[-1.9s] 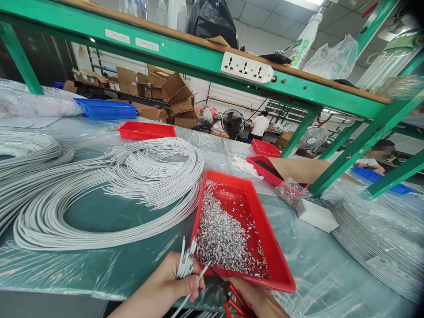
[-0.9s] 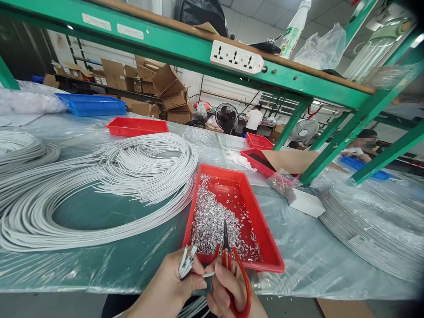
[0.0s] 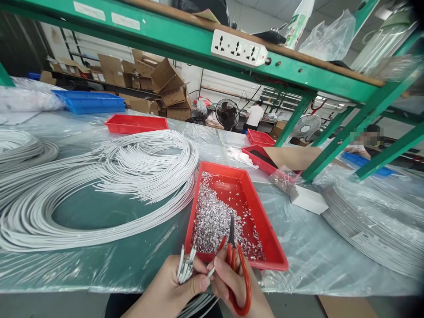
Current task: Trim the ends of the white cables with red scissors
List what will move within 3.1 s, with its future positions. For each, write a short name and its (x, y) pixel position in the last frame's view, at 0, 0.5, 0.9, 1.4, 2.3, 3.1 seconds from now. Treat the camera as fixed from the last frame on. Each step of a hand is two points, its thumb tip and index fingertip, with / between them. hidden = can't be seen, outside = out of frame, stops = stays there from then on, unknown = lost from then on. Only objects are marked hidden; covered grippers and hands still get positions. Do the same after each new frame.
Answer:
bundle of white cables: (186, 267) (185, 258) (189, 264) (190, 271) (188, 271) (184, 267)
left hand: (212, 278)/(210, 288) (210, 272)/(198, 274) (215, 276)/(208, 287) (213, 280)/(211, 298) (212, 280)/(211, 289) (205, 271)/(207, 279)

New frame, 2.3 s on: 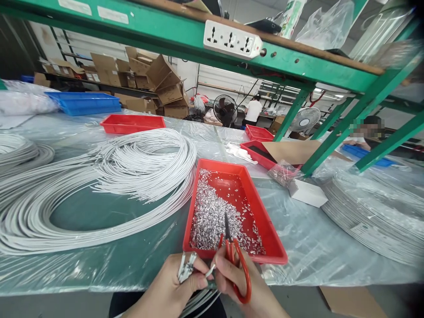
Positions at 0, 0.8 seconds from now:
left hand: (210, 276)/(209, 286) (203, 268)/(205, 276)

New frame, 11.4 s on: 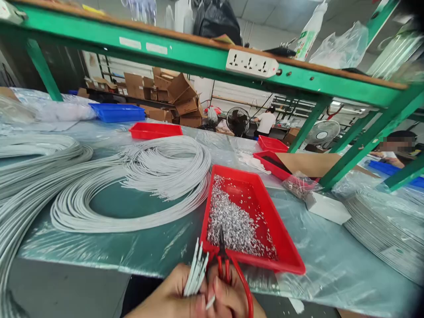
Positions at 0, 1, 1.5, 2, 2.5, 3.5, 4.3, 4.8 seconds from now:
red-handled scissors: (224, 263) (235, 269) (235, 269) (244, 286) (241, 286) (263, 233) (269, 229) (224, 302)
bundle of white cables: (195, 274) (197, 277) (196, 275) (196, 273) (192, 273) (193, 303) (167, 289) (166, 282)
left hand: (210, 294)/(203, 314) (220, 289)/(212, 309) (221, 292)/(210, 300) (219, 286)/(210, 292) (213, 280)/(208, 286) (208, 308)/outside (174, 300)/(176, 314) (189, 290)/(183, 296)
right hand: (215, 272)/(208, 299) (222, 275)/(221, 303) (221, 271)/(219, 294) (212, 287)/(217, 288) (210, 290)/(213, 285) (259, 238)/(258, 239) (264, 233)/(265, 224) outside/(211, 293)

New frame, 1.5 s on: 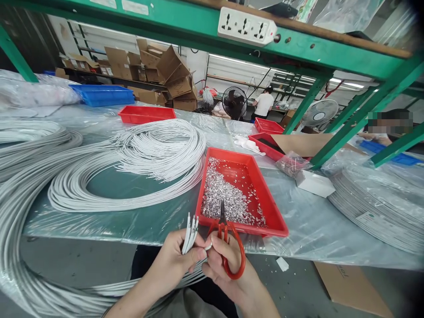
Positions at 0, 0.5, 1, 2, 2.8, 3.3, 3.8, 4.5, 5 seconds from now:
red-handled scissors: (225, 231) (231, 243) (229, 243) (251, 203) (258, 200) (215, 256) (216, 262) (222, 244) (222, 237)
bundle of white cables: (189, 238) (190, 236) (187, 237) (190, 261) (165, 250) (164, 245) (170, 247) (177, 257) (179, 252)
left hand: (211, 248)/(203, 255) (211, 245)/(203, 250) (206, 242)/(202, 246) (202, 263)/(202, 278) (171, 257)/(174, 268) (185, 249)/(180, 255) (190, 256)/(184, 261) (196, 262)/(195, 279) (202, 255)/(200, 271)
right hand: (212, 233)/(210, 250) (203, 245)/(208, 246) (202, 247)/(205, 244) (247, 207)/(247, 209) (253, 204)/(255, 197) (215, 296)/(204, 251) (221, 283)/(211, 250) (207, 251)/(212, 262) (208, 242)/(207, 253)

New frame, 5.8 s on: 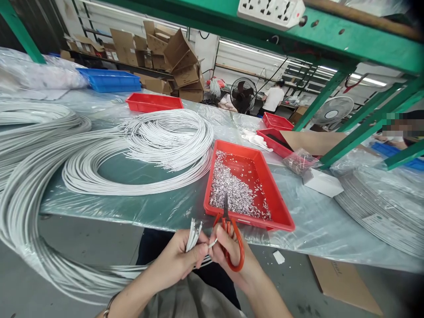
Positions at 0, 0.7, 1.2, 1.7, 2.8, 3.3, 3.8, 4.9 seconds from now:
red-handled scissors: (227, 224) (232, 237) (233, 229) (236, 235) (249, 249) (217, 261) (220, 263) (228, 263)
bundle of white cables: (193, 238) (192, 230) (190, 233) (195, 232) (188, 240) (187, 236) (187, 236) (183, 239)
left hand: (212, 244)/(207, 258) (210, 234)/(203, 244) (210, 237)/(204, 247) (213, 237)/(205, 246) (205, 240)/(203, 244) (208, 243)/(195, 246) (206, 244)/(198, 245) (203, 245)/(205, 252)
right hand: (218, 228)/(214, 246) (209, 234)/(207, 234) (213, 230)/(213, 241) (212, 232)/(208, 235) (243, 252)/(238, 225) (224, 283)/(212, 250) (225, 279)/(213, 250) (229, 254)/(222, 241)

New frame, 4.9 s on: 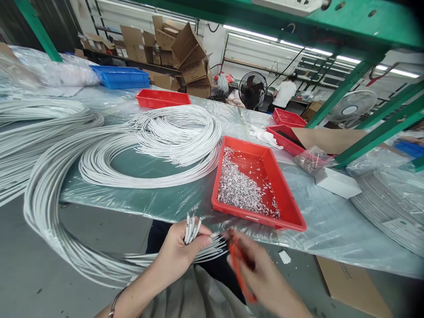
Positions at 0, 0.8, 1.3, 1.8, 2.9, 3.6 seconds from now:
red-handled scissors: (237, 258) (228, 257) (227, 258) (254, 247) (234, 235) (281, 199)
bundle of white cables: (191, 231) (195, 236) (194, 235) (188, 234) (194, 237) (202, 239)
left hand: (212, 238)/(213, 246) (212, 237)/(213, 244) (213, 237)/(213, 244) (207, 235)/(208, 241) (219, 247)/(216, 258) (217, 240)/(219, 250)
right hand: (238, 249)/(230, 236) (234, 296)/(223, 248) (235, 296)/(223, 253) (241, 249)/(243, 226) (218, 233)/(227, 217) (266, 206)/(274, 190)

